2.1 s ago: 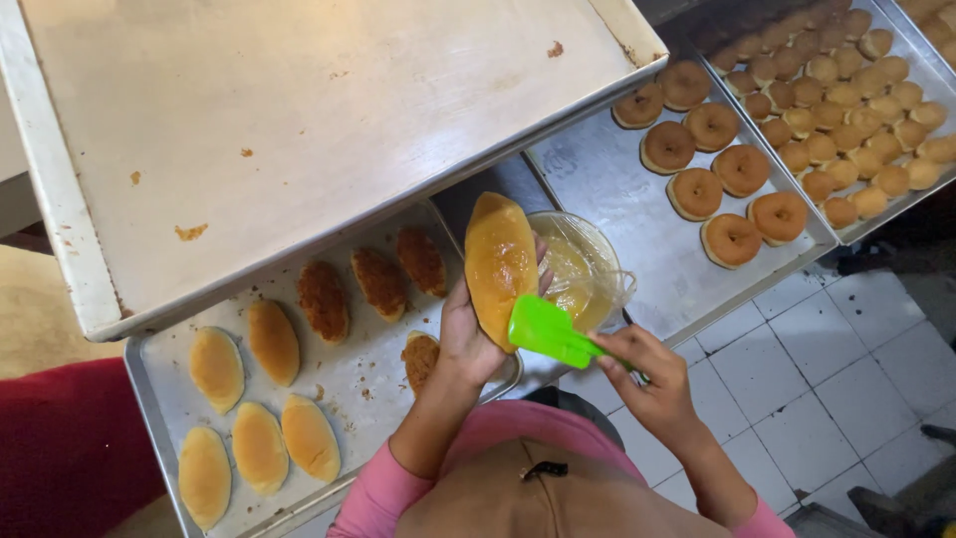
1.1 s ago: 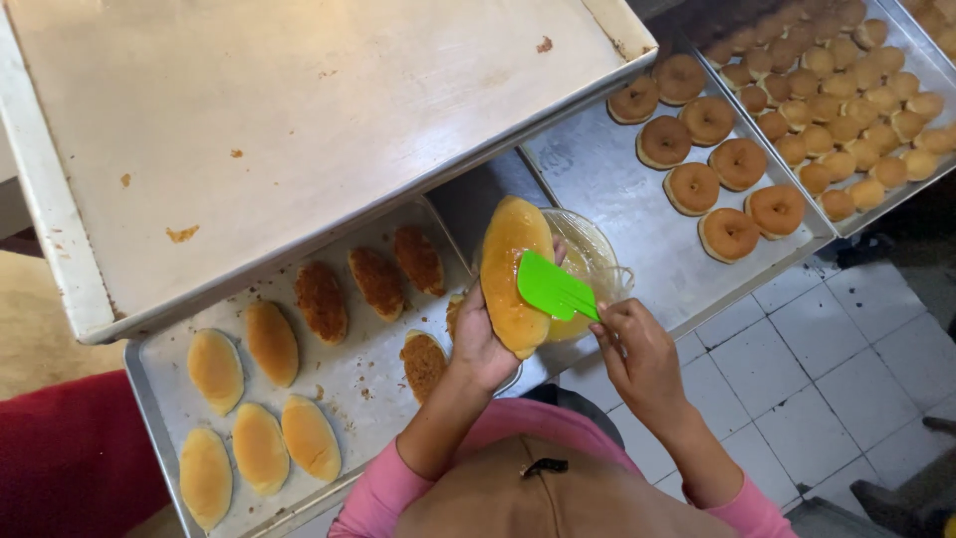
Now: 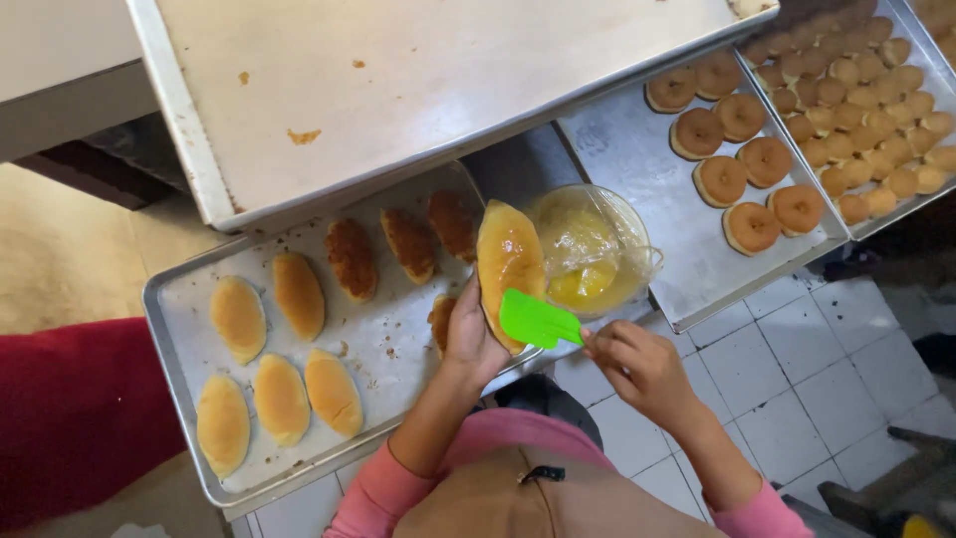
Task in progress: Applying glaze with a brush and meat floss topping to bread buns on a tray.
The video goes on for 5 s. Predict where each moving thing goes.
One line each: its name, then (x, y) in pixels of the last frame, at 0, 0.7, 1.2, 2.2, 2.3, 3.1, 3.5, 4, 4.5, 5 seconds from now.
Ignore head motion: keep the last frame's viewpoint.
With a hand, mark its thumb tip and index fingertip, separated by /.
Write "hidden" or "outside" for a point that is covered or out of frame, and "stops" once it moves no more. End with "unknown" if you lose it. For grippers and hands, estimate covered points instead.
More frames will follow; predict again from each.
oval bread bun: (509, 272) (441, 326) (461, 309) (514, 298) (513, 297) (482, 279) (500, 269) (343, 306) (372, 329) (379, 309)
green spatula: (548, 323) (579, 297) stops
clear plastic container of meat floss: hidden hidden hidden (304, 163) (290, 162) (290, 299) (331, 304) (383, 298) (377, 307) (384, 302)
left hand: (473, 268)/(506, 256) (415, 303)/(457, 294) (426, 303)/(455, 294) (289, 164)/(269, 144) (260, 176)/(250, 162) (158, 340)/(167, 307) (205, 337)/(214, 308) (258, 275)/(265, 258) (273, 274)/(284, 256) (274, 266)/(289, 247)
right hand: (591, 349)/(586, 348) (570, 305)/(569, 289) (493, 321)/(479, 295) (541, 307)/(524, 299) (538, 307)/(521, 297) (509, 286)/(486, 277) (531, 283)/(507, 260) (383, 335)/(355, 314) (398, 348)/(383, 320) (409, 346)/(376, 313)

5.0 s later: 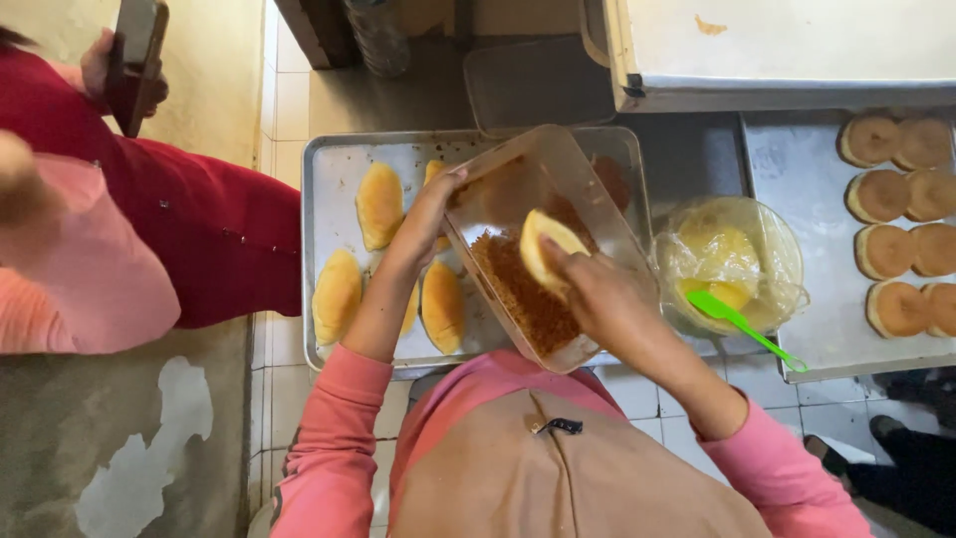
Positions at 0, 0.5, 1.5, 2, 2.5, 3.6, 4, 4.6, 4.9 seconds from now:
oval bread bun: (551, 251) (565, 302) (579, 282) (551, 283) (601, 274) (559, 293) (579, 272) (505, 297) (497, 298)
clear plastic container of meat floss: (542, 247) (554, 271) (555, 274) (548, 255) (515, 254) (539, 265) (510, 254) (405, 148) (471, 104)
left hand: (464, 170)/(470, 159) (493, 186)/(485, 176) (490, 182)/(487, 179) (463, 178)/(462, 174) (436, 180)/(444, 172) (462, 180)/(471, 171) (418, 174)/(422, 167) (277, 161)/(287, 152) (359, 111)/(369, 112)
right hand: (565, 297)/(547, 254) (567, 300)/(534, 278) (594, 312)/(580, 257) (566, 312)/(566, 261) (631, 289)/(612, 265) (593, 287)/(568, 274) (613, 266)/(588, 260) (522, 300)/(512, 292) (519, 301)/(512, 288)

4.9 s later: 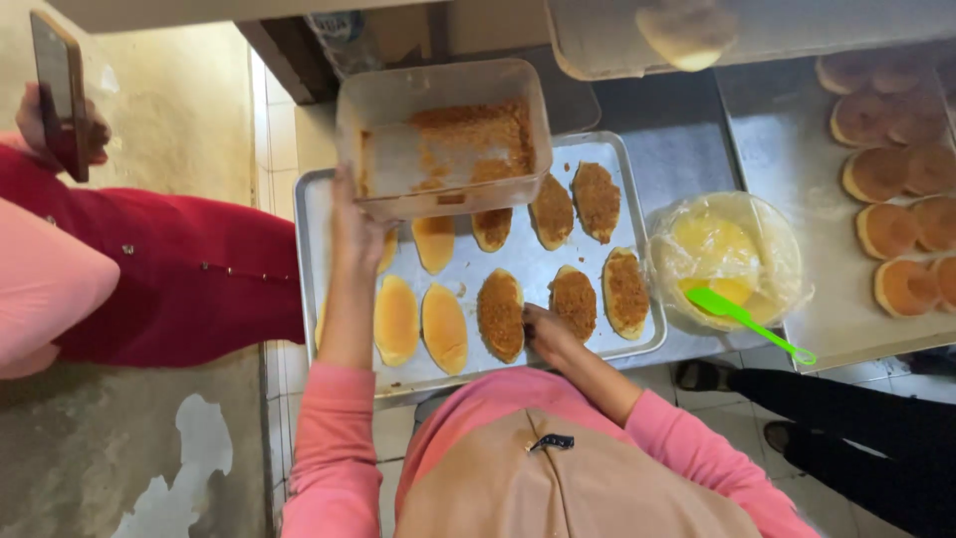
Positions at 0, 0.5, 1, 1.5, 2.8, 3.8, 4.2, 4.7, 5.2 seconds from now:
green spatula: (729, 311) (729, 311) (729, 311) (729, 311) (715, 305) (793, 293) (786, 277) (810, 258) (793, 254)
clear plastic container of meat floss: (444, 139) (482, 78) (488, 91) stops
oval bread bun: (433, 241) (433, 241) (446, 200) (759, 252) (953, 222) outside outside outside outside
left hand: (337, 160)/(348, 155) (427, 97)/(408, 112) (445, 216)/(408, 207) (560, 241)/(558, 247) (682, 214)/(671, 219) (707, 217)/(719, 218) (712, 220)/(739, 231) (727, 226)/(745, 228) (712, 219)/(728, 212)
right hand: (523, 316)/(514, 303) (569, 287)/(563, 269) (606, 247)/(576, 241) (605, 253)/(640, 217) (756, 326)/(742, 319) (831, 327)/(809, 315) (839, 325)/(818, 301) (865, 312)/(850, 281) (850, 303)/(831, 278)

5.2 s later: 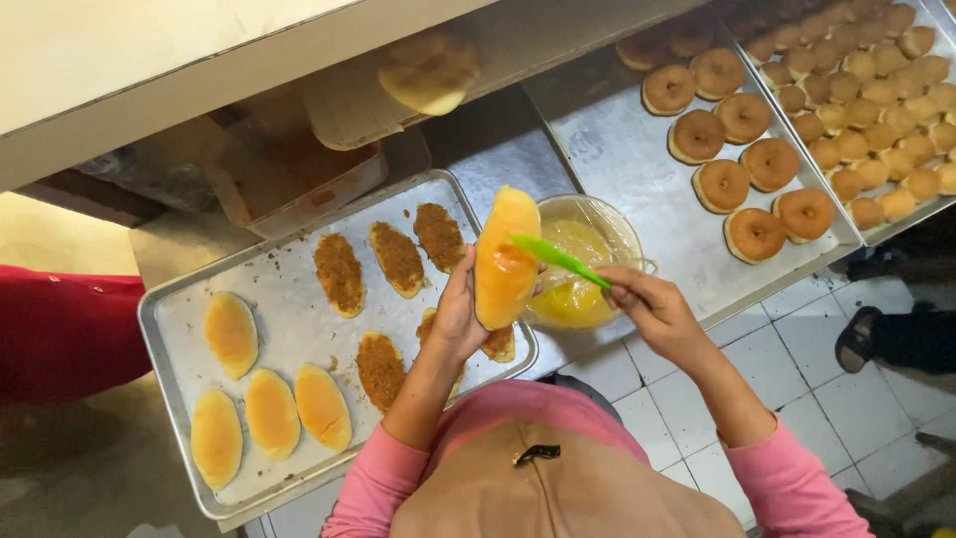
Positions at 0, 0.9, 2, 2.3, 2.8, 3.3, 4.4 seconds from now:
green spatula: (556, 257) (537, 265) (557, 273) (535, 317) (530, 312) (535, 300) (527, 307)
oval bread bun: (506, 257) (506, 256) (524, 277) (512, 274) (508, 269) (508, 270) (500, 258)
left hand: (474, 246)/(503, 229) (472, 252)/(499, 230) (487, 275)/(511, 247) (479, 269)/(504, 239) (476, 260)/(493, 232) (472, 255)/(507, 241) (472, 254)/(483, 235)
right hand: (618, 288)/(592, 271) (609, 297)/(574, 280) (637, 293)/(597, 279) (624, 338)/(584, 323) (620, 320)/(578, 319) (609, 317)/(578, 312) (612, 321)/(578, 323)

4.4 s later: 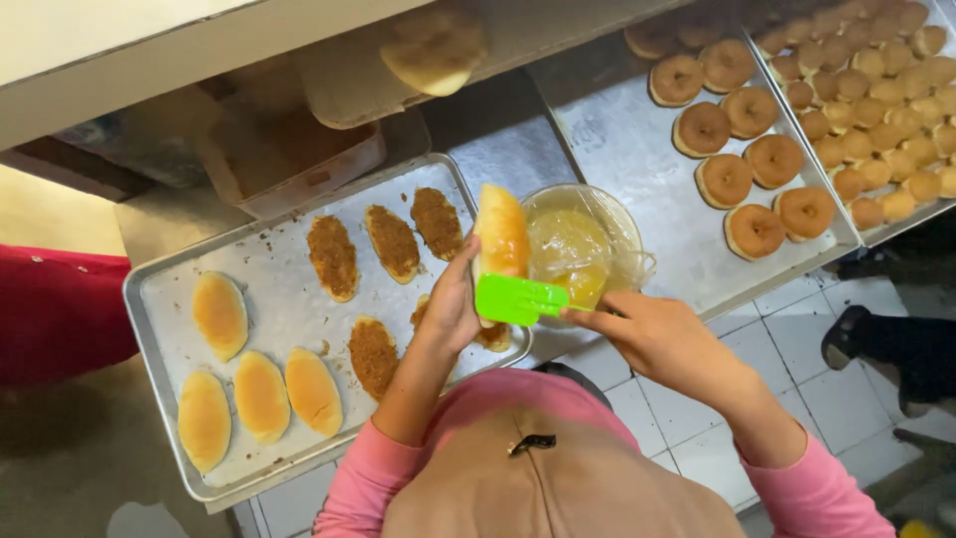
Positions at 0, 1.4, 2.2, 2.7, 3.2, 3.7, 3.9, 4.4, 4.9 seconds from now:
green spatula: (529, 302) (607, 285) (538, 288) (538, 289) (532, 262) (541, 300) (532, 267) (521, 316) (513, 331)
oval bread bun: (502, 251) (485, 255) (490, 250) (490, 249) (486, 246) (485, 250) (480, 248) (461, 246) (475, 254)
left hand: (473, 245)/(485, 226) (454, 236)/(486, 232) (452, 232)/(489, 218) (448, 229)/(488, 212) (443, 234)/(483, 216) (441, 238)/(483, 219) (441, 239)/(479, 218) (421, 239)/(456, 220) (432, 242)/(473, 222)
right hand: (614, 321)/(580, 320) (656, 310)/(638, 302) (580, 317)/(563, 295) (573, 324)/(562, 298) (567, 306)/(556, 283) (572, 324)/(562, 304) (563, 310)/(554, 282) (565, 340)/(549, 319) (571, 327)/(547, 318)

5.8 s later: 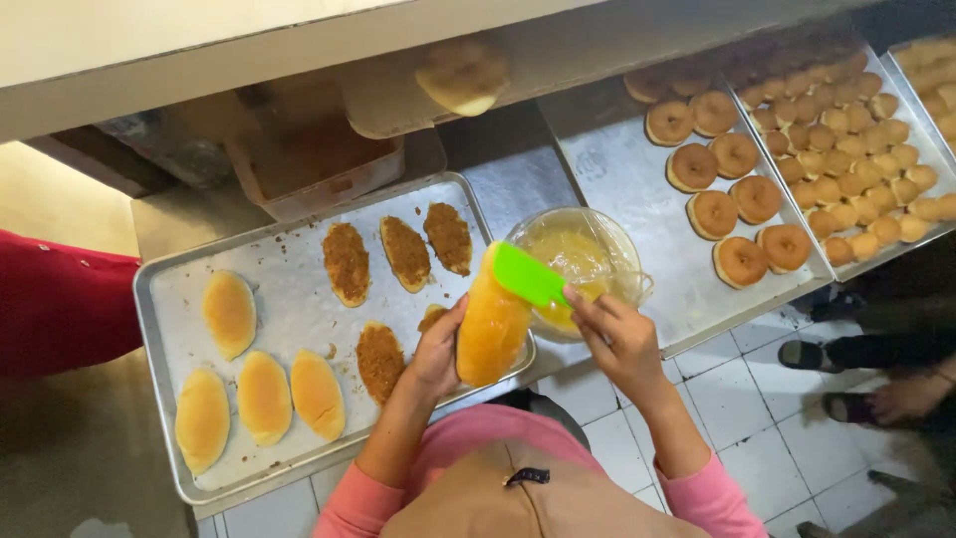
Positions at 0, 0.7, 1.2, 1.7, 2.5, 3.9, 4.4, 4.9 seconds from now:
green spatula: (535, 279) (566, 319) stops
clear plastic container of meat floss: (315, 157) (315, 157) (315, 157) (350, 156) (306, 284) (354, 290) (365, 292) (392, 282)
oval bread bun: (494, 315) (428, 341) (432, 318) (460, 295) (503, 266) (403, 292) (398, 318) (395, 303)
left hand: (459, 307)/(485, 296) (400, 334)/(416, 318) (387, 305)/(410, 294) (303, 196)/(290, 199) (189, 328)/(220, 295) (256, 290)/(270, 274) (267, 286)/(282, 266) (277, 282)/(300, 269)
right hand: (578, 314)/(566, 288) (533, 320)/(522, 307) (461, 324)/(449, 306) (477, 306)/(472, 282) (530, 276)/(508, 264) (416, 296)/(402, 256) (417, 314)/(387, 296) (406, 334)/(359, 311)

